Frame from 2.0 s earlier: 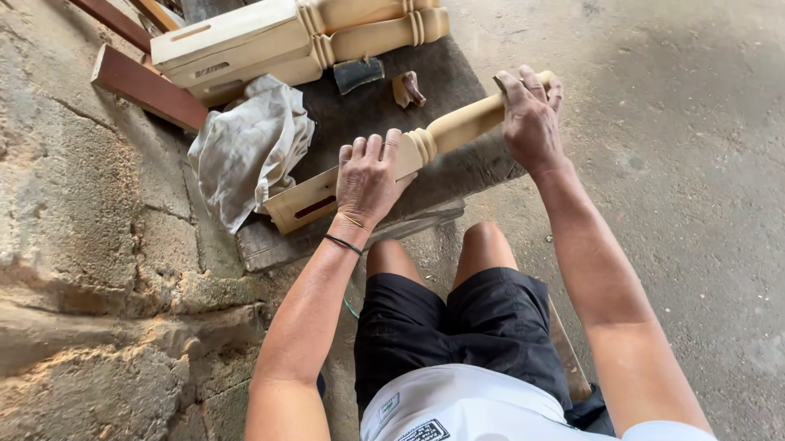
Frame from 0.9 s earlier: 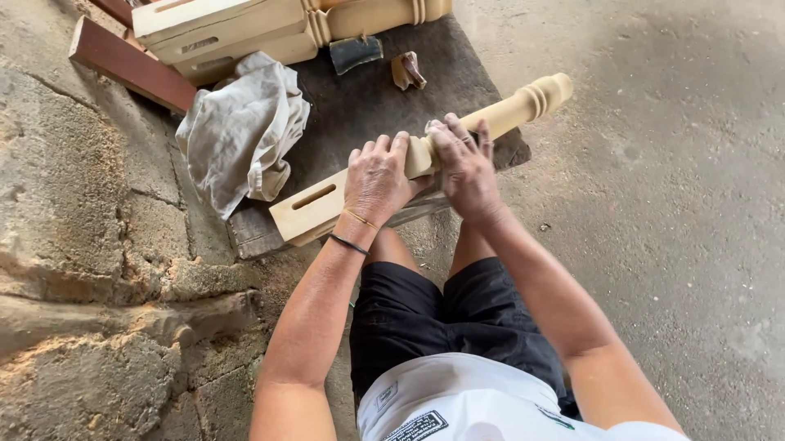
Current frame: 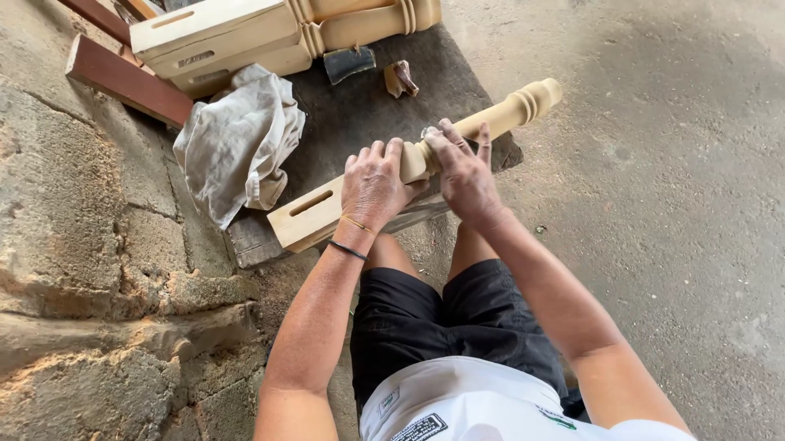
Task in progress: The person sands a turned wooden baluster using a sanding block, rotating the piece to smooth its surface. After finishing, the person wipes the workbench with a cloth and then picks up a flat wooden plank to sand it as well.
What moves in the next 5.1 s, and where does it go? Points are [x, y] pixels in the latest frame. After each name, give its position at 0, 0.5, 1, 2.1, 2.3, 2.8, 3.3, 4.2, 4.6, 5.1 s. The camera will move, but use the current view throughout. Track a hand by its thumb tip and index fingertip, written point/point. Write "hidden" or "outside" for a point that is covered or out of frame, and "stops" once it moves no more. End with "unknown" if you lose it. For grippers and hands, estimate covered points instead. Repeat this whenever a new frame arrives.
turned wooden baluster: [424, 158] [425, 156] [428, 155] [430, 151] [430, 155] [430, 156] [432, 157] [442, 159] [422, 186] [411, 220]
dark sandpaper sheet: [432, 134] [460, 118] [463, 116] [517, 89] [517, 89] [516, 84] [519, 97] [513, 120] [506, 170] [433, 181]
left hand: [428, 189]/[399, 146] [426, 188]/[397, 146] [429, 188]/[399, 145] [429, 186]/[401, 142] [429, 187]/[401, 144] [426, 189]/[402, 142] [425, 191]/[406, 141] [438, 193]/[410, 158] [425, 214]/[415, 189] [416, 238]/[412, 217]
right hand: [445, 161]/[426, 137] [475, 142]/[457, 124] [476, 138]/[461, 114] [519, 116]/[514, 94] [518, 100]/[512, 85] [521, 94]/[520, 94] [522, 103]/[528, 110] [525, 114]/[521, 104] [517, 163]/[518, 146] [435, 223]/[425, 201]

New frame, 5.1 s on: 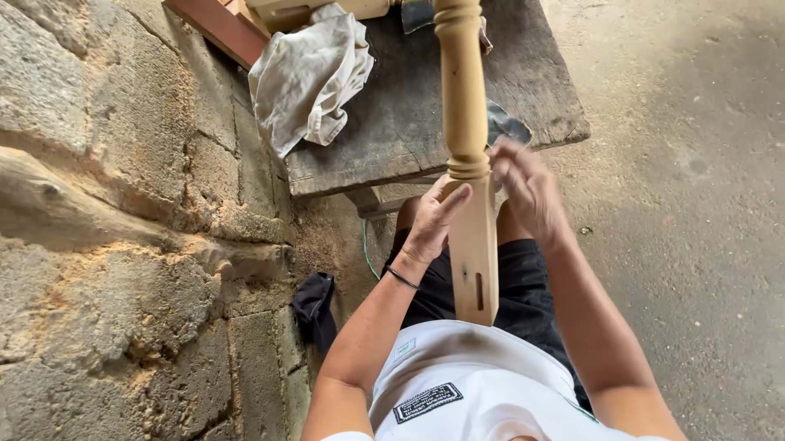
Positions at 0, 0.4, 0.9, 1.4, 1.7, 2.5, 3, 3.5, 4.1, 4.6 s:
turned wooden baluster: [467, 165] [524, 200] [508, 204] [504, 192] [506, 206] [497, 231] [500, 242] [505, 248] [499, 240] [496, 237]
dark sandpaper sheet: [505, 126] [505, 126] [489, 122] [445, 44] [448, 72] [386, 88] [389, 96] [397, 111] [421, 128] [426, 132]
left hand: [470, 183]/[469, 163] [499, 194]/[509, 197] [497, 129]/[472, 125] [457, 60]/[448, 65] [451, 74]/[440, 78] [407, 93]/[425, 77] [411, 119]/[422, 101] [441, 117]/[448, 99] [462, 119]/[440, 102] [463, 123]/[448, 109]
right hand: [494, 165]/[487, 145] [492, 233]/[514, 191] [492, 233]/[505, 217] [500, 222]/[503, 192] [505, 236]/[509, 194] [526, 287]/[492, 230] [522, 290]/[501, 233] [510, 297]/[502, 236] [500, 281]/[513, 227] [489, 280]/[511, 224]

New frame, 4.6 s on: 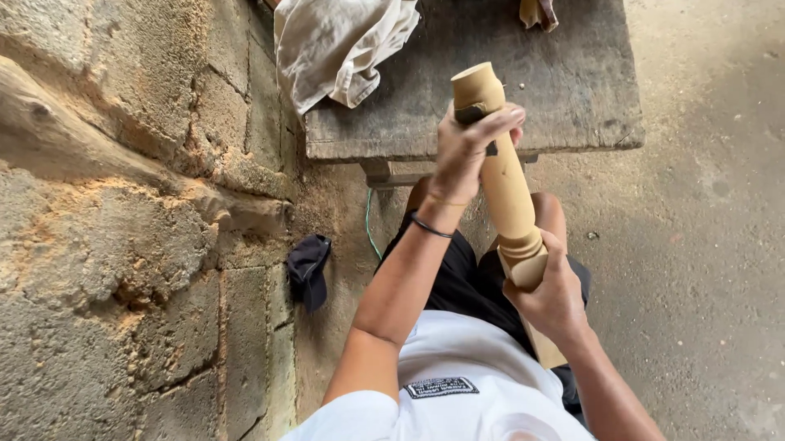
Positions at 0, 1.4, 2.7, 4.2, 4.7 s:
turned wooden baluster: [519, 243] [541, 229] [530, 244] [543, 235] [548, 229]
dark sandpaper sheet: [473, 120] [484, 98] [481, 147] [508, 136] [516, 142]
left hand: [517, 117]/[501, 97] [520, 70]/[515, 66] [491, 128]/[521, 107] [533, 119]/[557, 95] [538, 132]/[567, 100]
right hand: [504, 285]/[537, 231] [532, 263]/[573, 216] [549, 287]/[522, 244] [531, 290]/[553, 196] [534, 295]/[544, 208]

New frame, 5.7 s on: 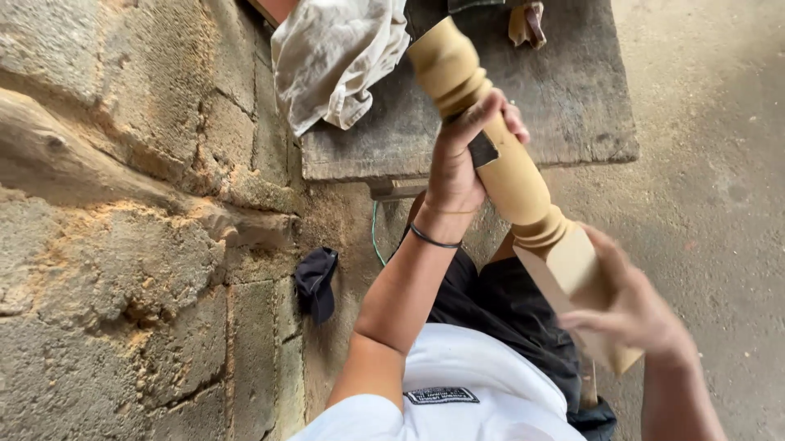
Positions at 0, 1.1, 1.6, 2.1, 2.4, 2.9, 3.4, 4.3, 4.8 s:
turned wooden baluster: [536, 223] [516, 214] [515, 214] [507, 219] [517, 202] [502, 202] [512, 175] [512, 208] [511, 191]
dark sandpaper sheet: [480, 145] [481, 130] [481, 145] [478, 132] [491, 109] [449, 110] [479, 116] [472, 137] [466, 124]
left hand: [499, 102]/[501, 108] [530, 113]/[529, 98] [528, 130]/[530, 109] [472, 106]/[502, 77] [466, 67]/[465, 95] [488, 112]/[496, 93] [539, 118]/[508, 102] [502, 189]/[545, 125] [508, 159]/[533, 109]
right hand: [562, 324]/[575, 224] [517, 298]/[519, 255] [516, 293]/[522, 235] [525, 302]/[521, 275] [520, 287]/[524, 249] [508, 285]/[528, 210] [501, 251]/[548, 183] [545, 261]/[538, 203] [507, 291]/[526, 193]

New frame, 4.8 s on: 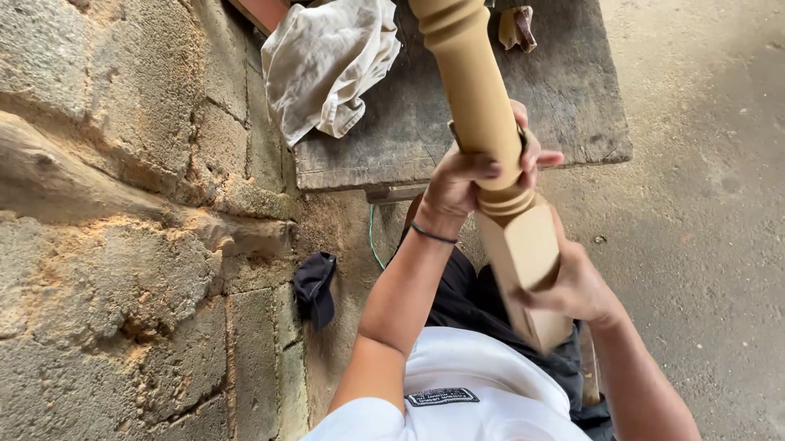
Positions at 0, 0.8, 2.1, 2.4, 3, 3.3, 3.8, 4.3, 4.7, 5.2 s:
turned wooden baluster: [504, 197] [497, 216] [498, 204] [497, 200] [498, 211] [487, 225] [496, 208] [502, 187] [505, 213] [497, 204]
dark sandpaper sheet: [456, 135] [439, 110] [450, 146] [445, 117] [441, 135] [428, 132] [457, 169] [479, 169] [531, 189] [531, 185]
left hand: [499, 169]/[523, 118] [486, 127]/[502, 98] [498, 182]/[524, 125] [501, 113]/[483, 99] [472, 102]/[471, 92] [464, 97]/[460, 86] [494, 203]/[516, 141] [529, 181]/[527, 170] [500, 220]/[537, 197] [526, 218]/[549, 189]
right hand: [504, 298]/[519, 199] [538, 328]/[483, 284] [520, 318]/[523, 216] [501, 297]/[539, 241] [514, 304]/[534, 241] [509, 318]/[517, 265] [521, 333]/[496, 269] [491, 289]/[519, 228] [510, 333]/[503, 239] [529, 335]/[496, 263]

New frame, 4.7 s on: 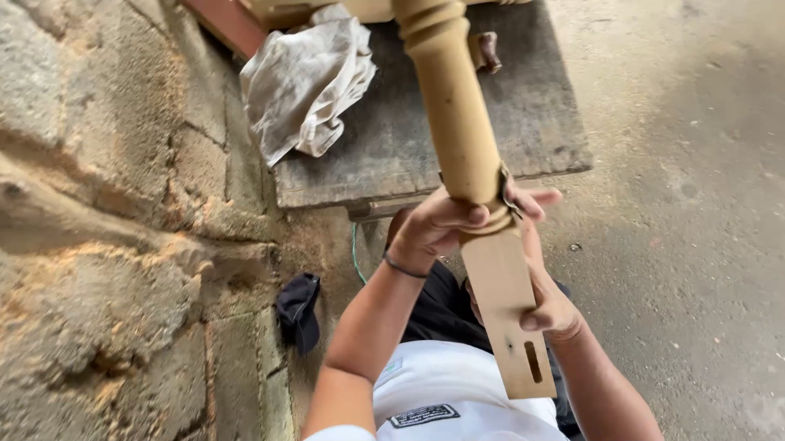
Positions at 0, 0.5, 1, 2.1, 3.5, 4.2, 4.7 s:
turned wooden baluster: [485, 217] [476, 209] [481, 186] [487, 173] [462, 225] [479, 208] [484, 202]
dark sandpaper sheet: [505, 190] [523, 186] [486, 165] [442, 163] [342, 83] [376, 109] [376, 109]
left hand: [479, 219]/[511, 198] [502, 218]/[522, 191] [518, 182]/[510, 161] [483, 158]/[493, 148] [313, 66]/[318, 37] [443, 32]/[454, 35] [500, 151]/[479, 127]
right hand: [495, 333]/[484, 242] [514, 332]/[479, 266] [490, 288]/[523, 199] [486, 291]/[514, 209] [497, 335]/[490, 275] [489, 320]/[507, 263] [495, 320]/[503, 256]

